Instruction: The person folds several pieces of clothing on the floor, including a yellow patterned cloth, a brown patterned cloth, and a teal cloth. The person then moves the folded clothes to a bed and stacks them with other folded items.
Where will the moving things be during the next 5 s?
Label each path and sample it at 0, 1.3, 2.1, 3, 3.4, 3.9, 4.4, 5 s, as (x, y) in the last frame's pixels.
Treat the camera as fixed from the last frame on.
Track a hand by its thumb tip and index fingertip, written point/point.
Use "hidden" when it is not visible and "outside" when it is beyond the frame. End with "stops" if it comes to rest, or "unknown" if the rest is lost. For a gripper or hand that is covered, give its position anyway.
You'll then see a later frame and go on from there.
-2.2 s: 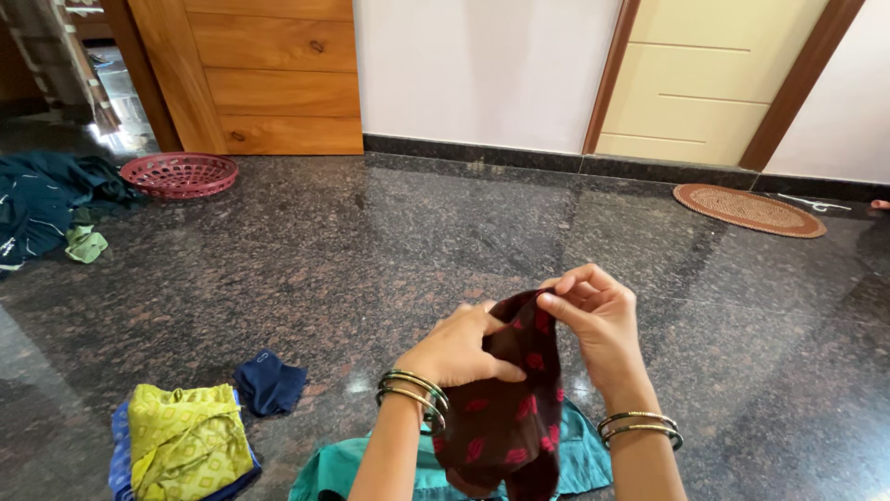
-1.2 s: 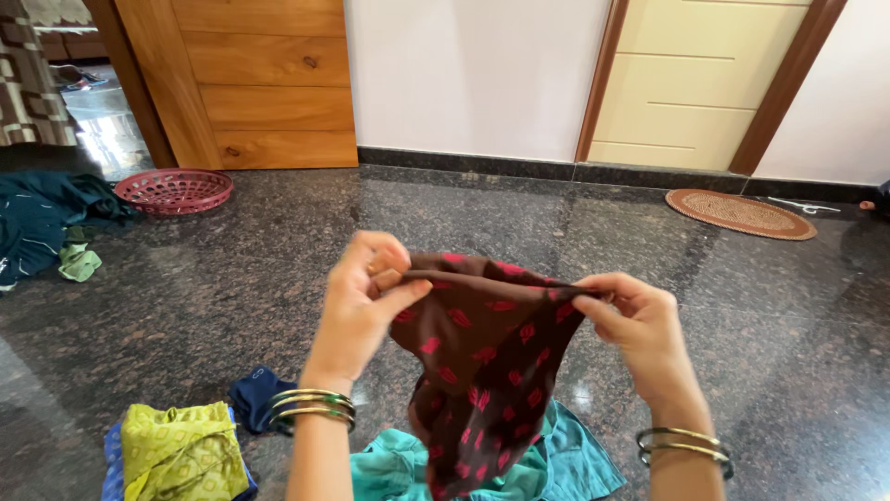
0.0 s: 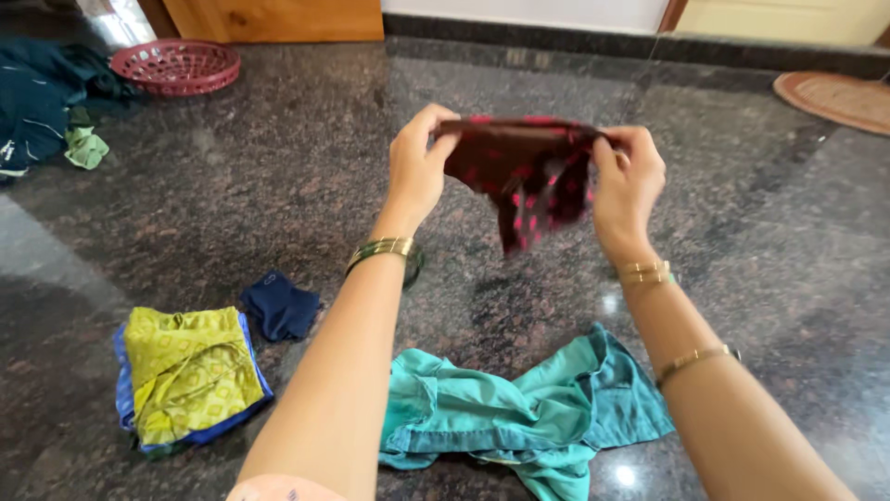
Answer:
brown blouse with red pattern: (531, 174) (507, 308) (535, 307) (528, 323) (493, 325) (310, 367) (21, 427) (37, 385)
left hand: (451, 141)/(450, 127) (465, 335)/(478, 341) (494, 326)/(475, 320) (503, 351)/(492, 352) (449, 295)/(447, 307) (355, 331)/(358, 321) (146, 370)/(104, 349) (201, 407)/(184, 346)
right hand: (598, 145)/(599, 141) (514, 408)/(504, 391) (549, 378)/(537, 378) (539, 349)/(549, 315) (508, 380)/(513, 352) (385, 367)/(410, 327) (215, 370)/(228, 349) (207, 406)/(204, 348)

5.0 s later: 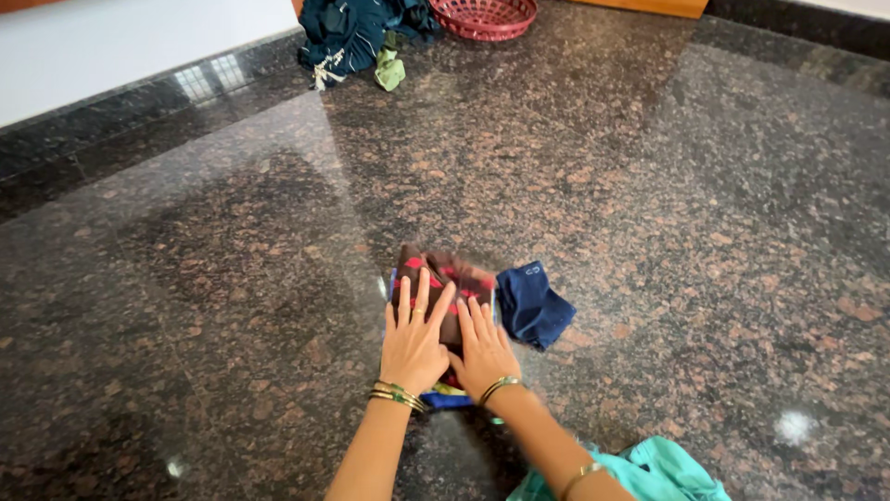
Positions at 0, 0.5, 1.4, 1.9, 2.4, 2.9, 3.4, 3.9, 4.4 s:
brown blouse with red pattern: (445, 295) (430, 293) (571, 380) stops
teal blouse: (640, 476) (640, 476) outside outside outside outside outside outside outside
left hand: (439, 343)/(451, 285) (449, 342)/(459, 277) (871, 401)/outside (649, 476)/(645, 465) outside/(855, 477) outside outside outside outside
right hand: (445, 345)/(464, 294) (530, 433)/(540, 383) outside outside outside/(829, 478) outside outside outside outside

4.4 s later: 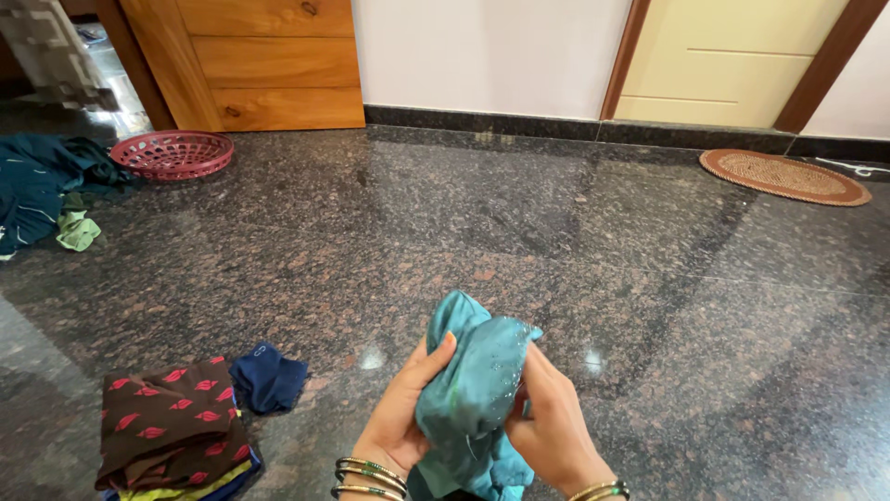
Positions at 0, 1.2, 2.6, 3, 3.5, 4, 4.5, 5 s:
teal blouse: (476, 392) (443, 389) (554, 402) (554, 421) (550, 395) (532, 420) (535, 399) (516, 417)
left hand: (449, 338)/(466, 321) (376, 330)/(424, 327) (479, 365)/(472, 356) (503, 405)/(497, 398) (504, 363)/(516, 366) (514, 369)/(508, 318) (394, 357)/(374, 322) (448, 337)/(455, 352)
right hand: (513, 407)/(500, 352) (503, 423)/(476, 371) (609, 323)/(595, 317) (600, 329)/(581, 330) (656, 332)/(677, 302) (553, 356)/(541, 364) (657, 319)/(633, 317) (611, 341)/(609, 311)

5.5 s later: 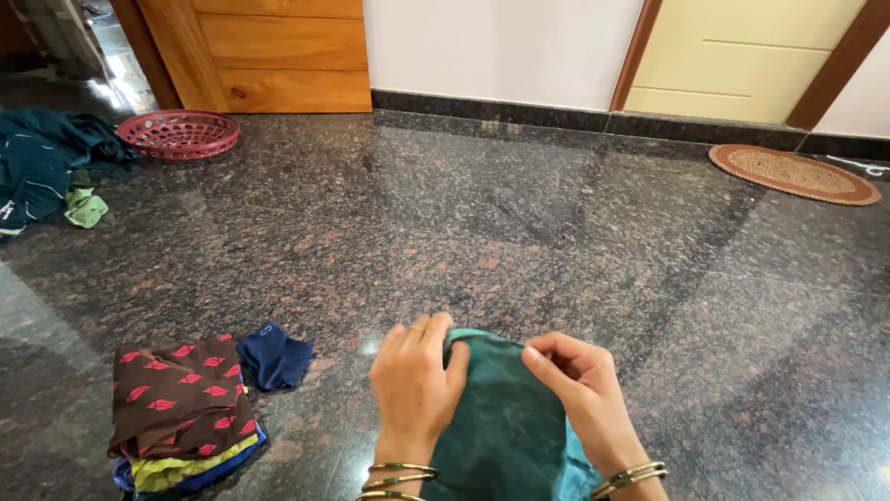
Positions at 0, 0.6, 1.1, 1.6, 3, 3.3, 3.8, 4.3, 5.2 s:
teal blouse: (508, 417) (496, 410) (501, 387) (501, 412) (476, 398) (467, 398) (469, 403) (508, 403) (524, 429)
left hand: (456, 341)/(446, 317) (424, 334)/(414, 331) (571, 405)/(555, 405) (459, 319)/(472, 333) (417, 322)/(453, 325) (402, 313)/(441, 318) (405, 315)/(445, 328) (457, 345)/(458, 342) (493, 394)/(494, 364)
right hand: (529, 355)/(521, 363) (560, 335)/(555, 335) (569, 403)/(552, 404) (498, 381)/(487, 377) (501, 411)/(482, 383) (498, 414)/(492, 381) (563, 345)/(534, 354) (569, 348)/(585, 324) (553, 350)/(545, 341)

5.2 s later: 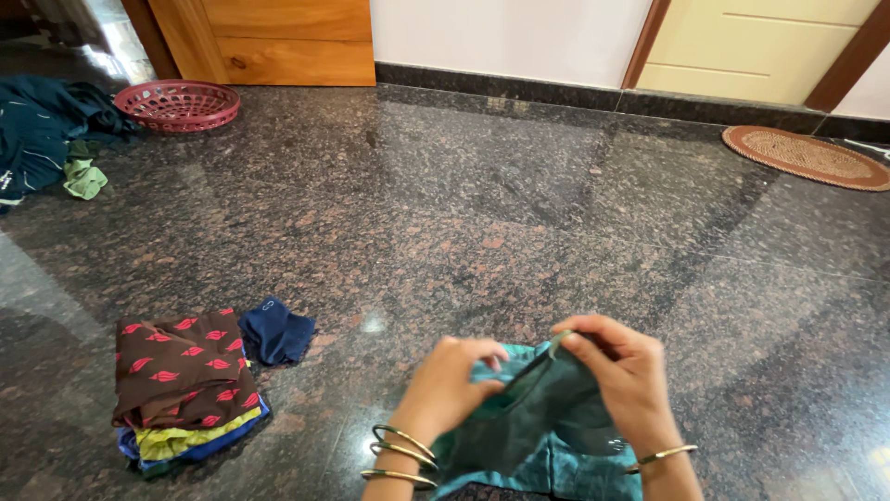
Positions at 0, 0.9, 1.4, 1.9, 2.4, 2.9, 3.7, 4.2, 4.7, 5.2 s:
teal blouse: (535, 417) (562, 404) (538, 358) (515, 452) (502, 448) (492, 436) (511, 422) (498, 435) (498, 395) (499, 380)
left hand: (505, 380)/(506, 350) (492, 354)/(495, 350) (332, 310)/(324, 299) (474, 480)/(461, 470) (409, 415)/(413, 367) (434, 324)/(428, 325) (526, 345)/(528, 308) (464, 299)/(454, 290) (392, 278)/(382, 271) (409, 281)/(419, 302)
right hand: (570, 338)/(561, 328) (639, 307)/(634, 294) (751, 313)/(744, 304) (754, 330)/(750, 325) (673, 313)/(671, 306) (586, 330)/(586, 321) (544, 339)/(545, 327) (544, 339)/(556, 335) (629, 336)/(619, 333) (586, 328)/(596, 336)

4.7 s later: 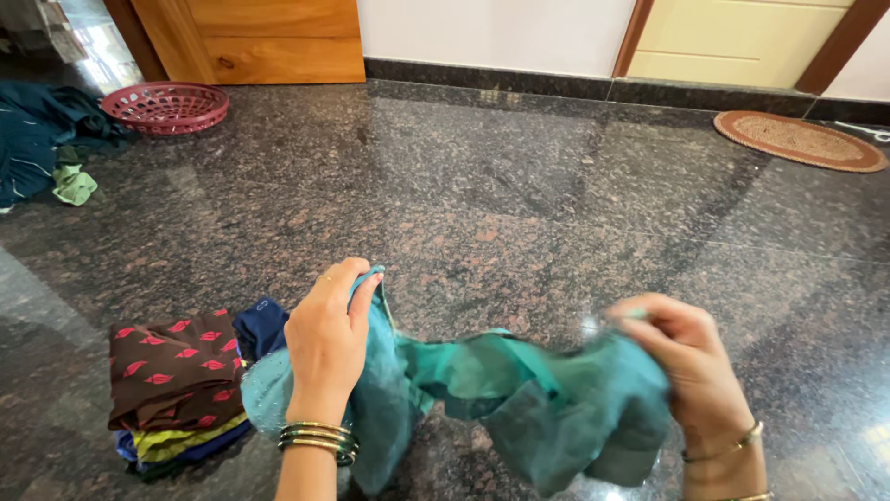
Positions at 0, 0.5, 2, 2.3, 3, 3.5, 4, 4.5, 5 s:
teal blouse: (487, 390) (491, 374) (490, 424) (509, 400) (513, 389) (507, 282) (483, 407) (484, 407) (486, 397)
left hand: (374, 275)/(364, 267) (394, 277)/(405, 297) (502, 331)/(510, 315) (487, 387)/(480, 362) (476, 341)/(458, 327) (455, 229)/(449, 214) (409, 483)/(415, 476) (468, 413)/(446, 399) (458, 388)/(479, 402)
right hand: (617, 328)/(607, 325) (576, 319)/(587, 328) (526, 334)/(540, 325) (544, 328)/(561, 323) (609, 334)/(600, 330) (605, 232)/(605, 225) (550, 482)/(541, 462) (490, 455)/(494, 448) (495, 412)/(501, 406)

